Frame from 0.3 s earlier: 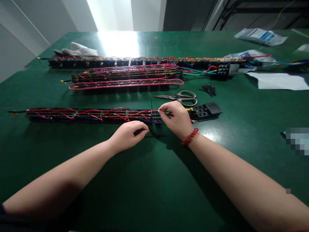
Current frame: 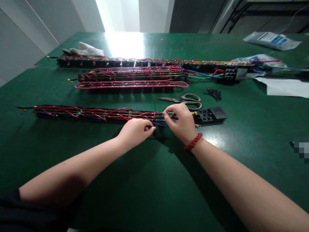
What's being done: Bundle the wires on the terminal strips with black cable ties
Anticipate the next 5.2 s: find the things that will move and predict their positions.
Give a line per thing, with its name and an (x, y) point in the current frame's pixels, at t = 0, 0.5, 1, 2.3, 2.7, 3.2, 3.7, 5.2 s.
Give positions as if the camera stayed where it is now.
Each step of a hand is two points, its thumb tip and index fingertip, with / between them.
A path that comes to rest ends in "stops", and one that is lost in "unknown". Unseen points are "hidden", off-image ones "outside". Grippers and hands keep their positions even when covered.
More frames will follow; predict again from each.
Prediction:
left hand: (153, 127)/(151, 130) (153, 130)/(152, 130) (152, 130)/(151, 130) (152, 129)/(152, 129) (152, 129)/(149, 131) (148, 125)/(148, 127) (151, 123)/(152, 123) (152, 128)/(157, 127)
right hand: (164, 112)/(165, 115) (162, 114)/(162, 111) (163, 113)/(163, 115) (164, 114)/(161, 115) (161, 116)/(158, 117) (161, 118)/(158, 119) (161, 118)/(158, 120) (159, 122)/(155, 124)

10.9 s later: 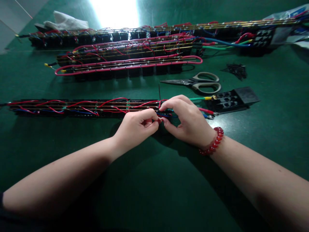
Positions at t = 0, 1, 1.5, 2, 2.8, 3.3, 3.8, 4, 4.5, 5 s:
black terminal strip with red and blue wires: (125, 106) (126, 107) (125, 107) (125, 107) (125, 107) (126, 107) (126, 107) (127, 107) (143, 106) (142, 106)
left hand: (155, 122)/(155, 126) (156, 126)/(154, 130) (156, 127)/(151, 134) (160, 127)/(157, 129) (160, 125)/(158, 127) (161, 127)/(157, 130) (161, 129)/(158, 132) (161, 130)/(158, 133) (162, 133)/(161, 132) (160, 128)/(158, 131)
right hand: (164, 117)/(160, 111) (167, 117)/(161, 112) (166, 115)/(160, 112) (165, 114)/(161, 111) (165, 115)/(161, 113) (161, 116)/(159, 103) (160, 117)/(160, 100) (164, 114)/(161, 101) (178, 111)/(174, 97) (165, 111)/(159, 100)

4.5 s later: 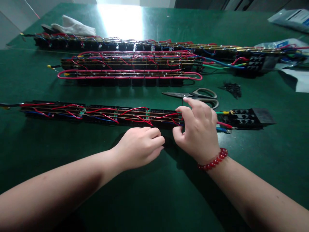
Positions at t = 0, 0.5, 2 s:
black terminal strip with red and blue wires: (144, 117) (143, 116) (151, 116)
right hand: (178, 123)/(175, 110) (166, 123)/(160, 112) (165, 124)/(160, 110)

